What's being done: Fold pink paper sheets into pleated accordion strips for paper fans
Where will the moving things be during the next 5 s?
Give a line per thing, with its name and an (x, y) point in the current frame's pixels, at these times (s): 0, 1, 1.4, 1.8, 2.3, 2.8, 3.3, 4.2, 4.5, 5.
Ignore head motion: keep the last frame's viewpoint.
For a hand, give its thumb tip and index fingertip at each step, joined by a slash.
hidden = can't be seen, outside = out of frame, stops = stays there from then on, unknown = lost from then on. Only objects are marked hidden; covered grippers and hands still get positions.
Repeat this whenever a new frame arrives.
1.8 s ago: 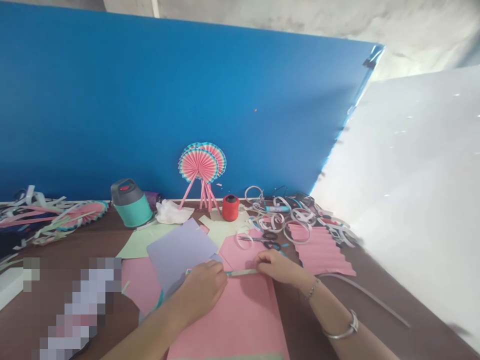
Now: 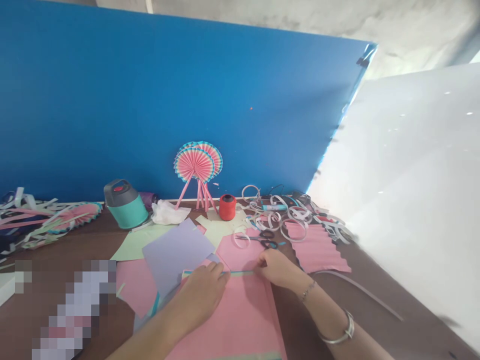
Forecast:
left hand: (218, 287)/(225, 282) (218, 288)/(226, 279) (216, 290)/(223, 285) (215, 290)/(223, 285) (223, 288)/(223, 285) (211, 293)/(218, 293) (209, 294)/(218, 293) (212, 293)/(219, 293) (209, 293)/(218, 294) (208, 294)/(216, 296)

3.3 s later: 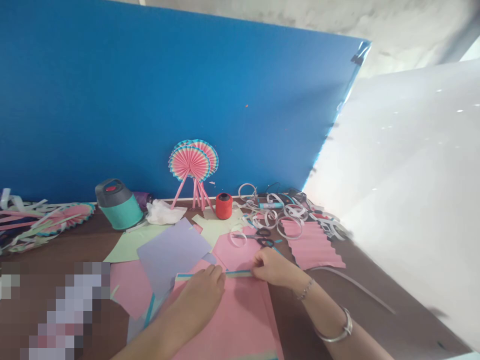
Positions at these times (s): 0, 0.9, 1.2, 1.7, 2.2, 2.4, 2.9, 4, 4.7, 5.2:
pink paper sheet with teal borders: (227, 315) (227, 315) (227, 315) (227, 315) (227, 315) (227, 315) (221, 312) (210, 299) (207, 263) (208, 220)
left hand: (206, 293)/(215, 292) (208, 292)/(216, 292) (206, 292)/(214, 293) (204, 293)/(212, 295) (216, 291)/(214, 296) (219, 282)/(221, 280) (224, 271)/(224, 282) (211, 260)/(202, 279) (193, 237)/(196, 240) (184, 218)/(190, 214)
right hand: (258, 274)/(259, 279) (261, 274)/(255, 276) (258, 273)/(253, 273) (259, 269)/(257, 270) (253, 260)/(263, 271) (253, 272)/(257, 276) (233, 275)/(232, 269) (254, 236)/(255, 243) (241, 218)/(238, 222) (243, 224)/(229, 217)

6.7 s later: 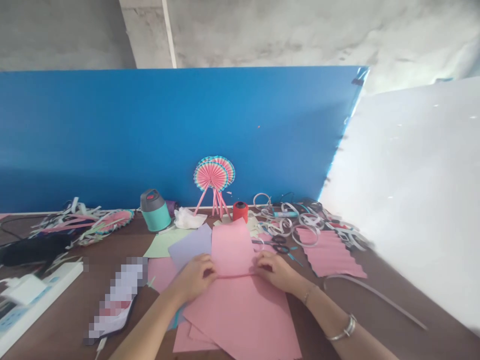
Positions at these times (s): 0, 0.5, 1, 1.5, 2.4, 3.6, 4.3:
pink paper sheet with teal borders: (232, 250) (232, 251) (232, 251) (231, 249) (232, 250) (193, 219) (230, 249)
left hand: (215, 274)/(215, 280) (211, 273)/(213, 278) (211, 273)/(211, 278) (214, 280)/(239, 275) (193, 280)/(209, 289) (210, 243)/(212, 248) (221, 274)/(223, 283)
right hand: (253, 268)/(265, 278) (259, 269)/(266, 273) (261, 270)/(265, 272) (261, 274)/(249, 269) (263, 277)/(260, 281) (268, 255)/(258, 246) (254, 272)/(255, 276)

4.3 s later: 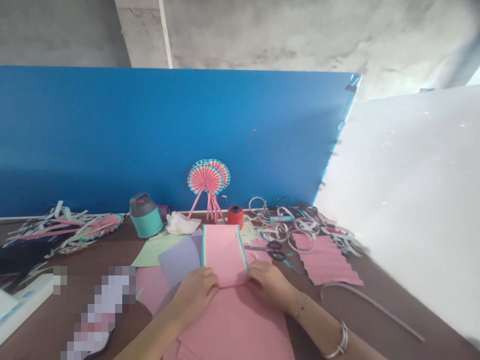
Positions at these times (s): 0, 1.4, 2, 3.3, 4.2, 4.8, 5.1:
pink paper sheet with teal borders: (224, 256) (223, 256) (223, 255) (222, 250) (219, 239) (222, 260) (223, 259)
left hand: (214, 283)/(216, 294) (200, 280)/(196, 286) (204, 278)/(221, 277) (221, 271)/(222, 285) (210, 269)/(215, 274) (211, 286)/(216, 295) (204, 284)/(210, 290)
right hand: (249, 280)/(249, 285) (247, 275)/(257, 282) (251, 277)/(246, 274) (252, 270)/(245, 275) (267, 257)/(260, 249) (248, 281)/(244, 286) (248, 278)/(244, 281)

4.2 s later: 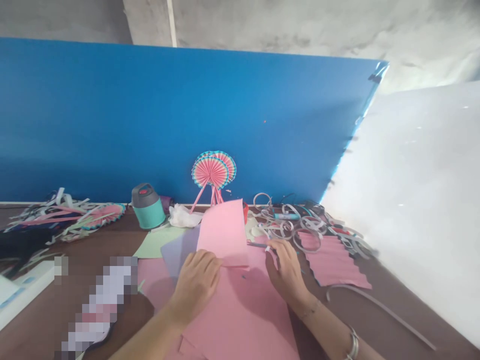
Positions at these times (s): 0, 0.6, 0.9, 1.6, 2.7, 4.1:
pink paper sheet with teal borders: (223, 235) (226, 256) stops
left hand: (214, 266)/(219, 271) (213, 282)/(218, 291) (207, 279)/(212, 285) (204, 279)/(208, 282) (203, 276)/(204, 282) (205, 272)/(201, 284)
right hand: (272, 255)/(265, 247) (251, 278)/(247, 283) (252, 275)/(247, 277) (251, 272)/(252, 278) stops

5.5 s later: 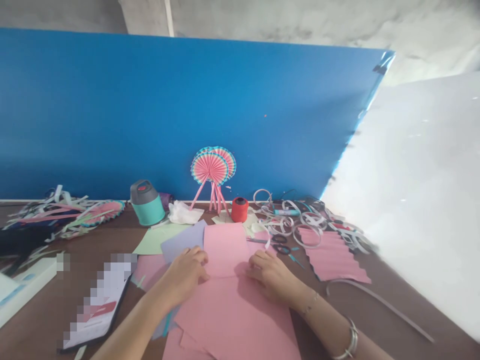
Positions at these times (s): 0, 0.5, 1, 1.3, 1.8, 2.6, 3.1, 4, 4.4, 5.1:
pink paper sheet with teal borders: (227, 250) (227, 252) (236, 236) (227, 233) (226, 230) (226, 250) (225, 248) (224, 248) (224, 247) (226, 242)
left hand: (193, 278)/(206, 289) (188, 263)/(199, 269) (204, 257)/(214, 255) (229, 234)/(230, 240) (225, 260)/(233, 257) (208, 269)/(210, 275) (206, 267)/(207, 272) (204, 267)/(211, 269) (212, 270)/(229, 275) (189, 258)/(200, 264)
right hand: (256, 277)/(247, 277) (255, 271)/(254, 278) (266, 251)/(260, 257) (252, 256)/(241, 253) (244, 270)/(237, 259) (244, 264)/(251, 275) (242, 260)/(252, 271) (246, 264)/(249, 268) (245, 270)/(235, 273) (250, 261)/(249, 268)

